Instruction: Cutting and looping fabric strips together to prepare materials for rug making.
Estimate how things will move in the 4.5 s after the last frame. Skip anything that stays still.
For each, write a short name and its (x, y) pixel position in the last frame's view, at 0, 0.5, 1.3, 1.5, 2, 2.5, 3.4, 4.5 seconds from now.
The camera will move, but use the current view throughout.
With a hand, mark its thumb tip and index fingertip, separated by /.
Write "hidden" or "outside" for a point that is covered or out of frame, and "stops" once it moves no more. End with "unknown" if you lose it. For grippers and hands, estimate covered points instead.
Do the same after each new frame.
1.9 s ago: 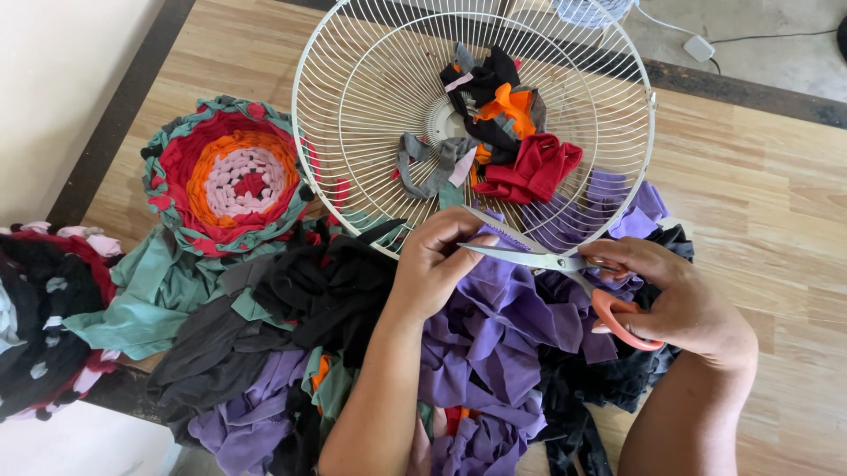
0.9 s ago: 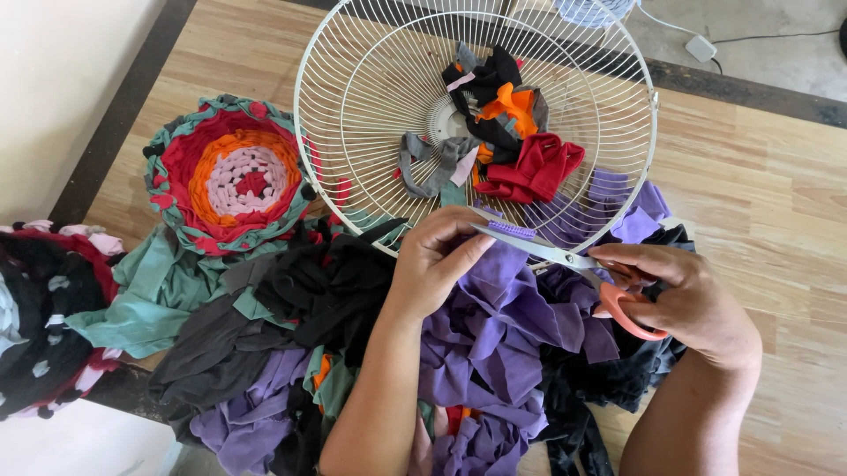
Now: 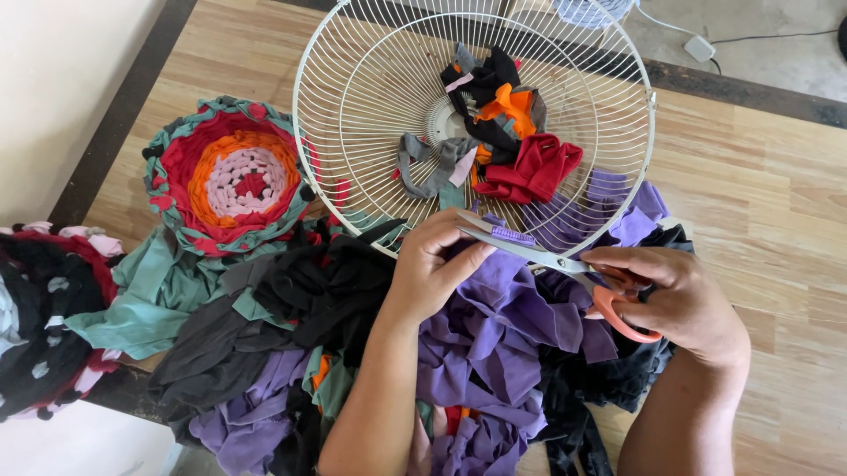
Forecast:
orange-handled scissors: (565, 264) (580, 219) (548, 204) stops
purple fabric strip: (499, 274) (505, 270) (517, 275) (524, 268) (532, 291) (527, 270) (549, 268) (541, 261)
left hand: (494, 247)/(495, 237) (503, 251)/(503, 240) (514, 256)/(513, 243) (502, 243)/(504, 238) (483, 226)/(486, 223) (511, 249)/(514, 239) (525, 270)/(536, 250) (538, 255)/(532, 239)
right hand: (612, 303)/(593, 258) (599, 258)/(607, 222) (536, 271)/(540, 262) (567, 253)/(561, 241) (598, 280)/(578, 281) (536, 280)/(543, 252) (580, 261)/(573, 224) (551, 263)/(572, 257)

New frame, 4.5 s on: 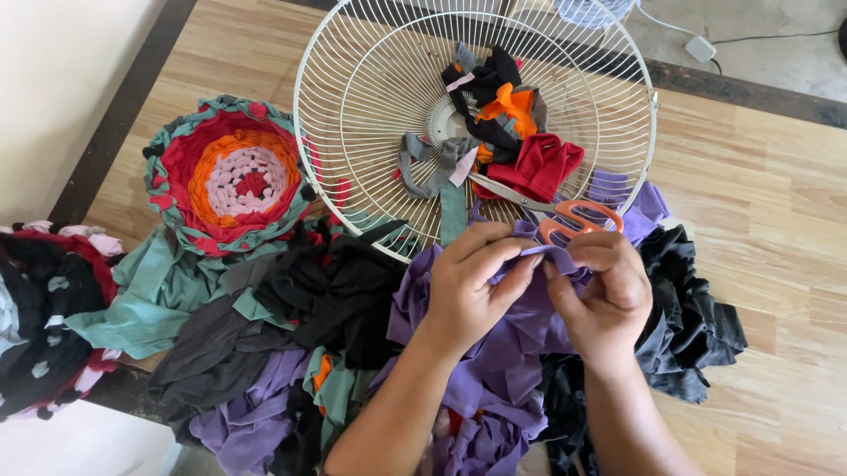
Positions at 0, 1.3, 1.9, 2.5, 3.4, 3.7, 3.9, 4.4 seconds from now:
purple fabric strip: (540, 264) (533, 265) (543, 264) (553, 268) (566, 270) (572, 270) (571, 271) (547, 279)
left hand: (537, 259)/(531, 243) (529, 257)/(527, 246) (535, 257)/(537, 241) (552, 273)/(549, 257) (568, 286)/(556, 271) (565, 289)/(562, 276) (562, 287)/(561, 272) (548, 274)/(548, 261)
right hand: (550, 267)/(572, 261) (536, 279)/(537, 266) (551, 280)/(567, 257) (564, 270)/(568, 258) (590, 253)/(595, 245) (602, 250)/(604, 244) (596, 257)/(597, 259) (570, 272)/(571, 258)

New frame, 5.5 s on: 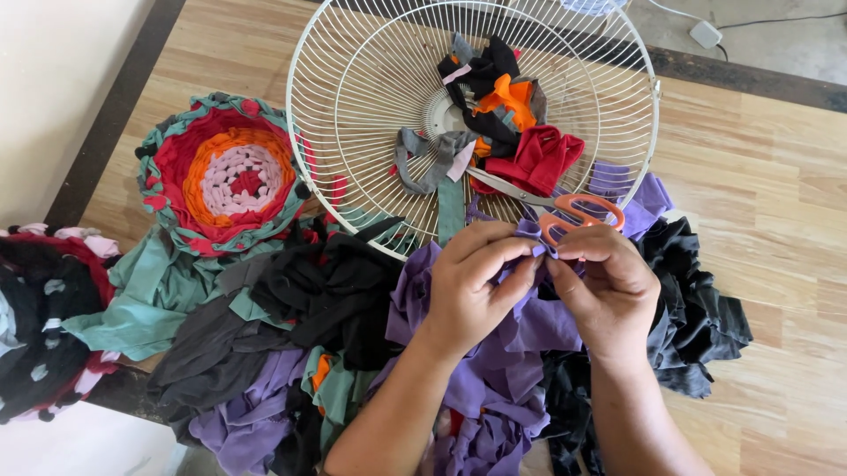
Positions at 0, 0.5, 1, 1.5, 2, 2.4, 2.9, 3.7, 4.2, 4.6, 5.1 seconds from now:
orange-handled scissors: (547, 202) (547, 202) (547, 202) (547, 202) (547, 202) (547, 202) (547, 202) (566, 217) (563, 235) (534, 240) (526, 240)
purple fabric strip: (537, 259) (544, 257) (537, 258) (532, 264) (532, 266) (545, 264) (550, 270) (508, 265) (502, 261) stops
left hand: (535, 259)/(530, 245) (537, 263)/(538, 246) (536, 261)/(532, 239) (533, 256)/(536, 244) (528, 252)/(530, 240) (534, 257)/(538, 244) (546, 277)/(548, 257) (487, 226)/(490, 221) (470, 220)/(474, 209) stops
right hand: (550, 265)/(563, 256) (551, 263)/(565, 258) (560, 265)/(556, 253) (547, 269)/(547, 251) (549, 276)/(551, 260) (550, 264)/(560, 246) (561, 275)/(570, 262) (588, 258)/(601, 219) (575, 293)/(584, 218) (547, 294)/(556, 228) (533, 306)/(543, 222)

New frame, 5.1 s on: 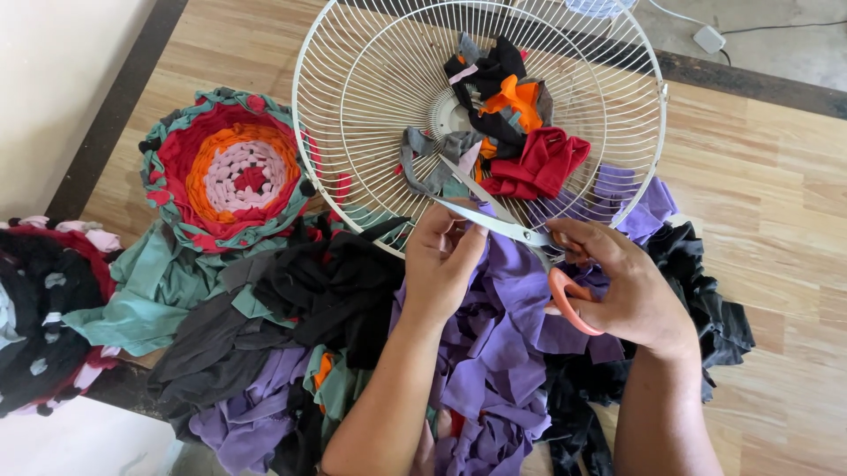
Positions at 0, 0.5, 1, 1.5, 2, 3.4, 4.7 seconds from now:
orange-handled scissors: (535, 239) (531, 239) (530, 240) (532, 241) (548, 239) (569, 227) (569, 227)
purple fabric strip: (506, 266) (506, 266) (505, 267) (508, 269) (511, 271) (565, 272) (564, 269)
left hand: (481, 224)/(484, 215) (481, 224)/(484, 213) (480, 224)/(483, 214) (486, 228)/(486, 220) (486, 230)/(488, 219) (564, 295)/(563, 282) (561, 276)/(556, 257)
right hand: (540, 306)/(552, 222) (540, 311)/(552, 226) (540, 307)/(550, 228) (537, 303)/(553, 226) (558, 288)/(569, 222) (579, 281)/(580, 260) (571, 281)/(579, 266)

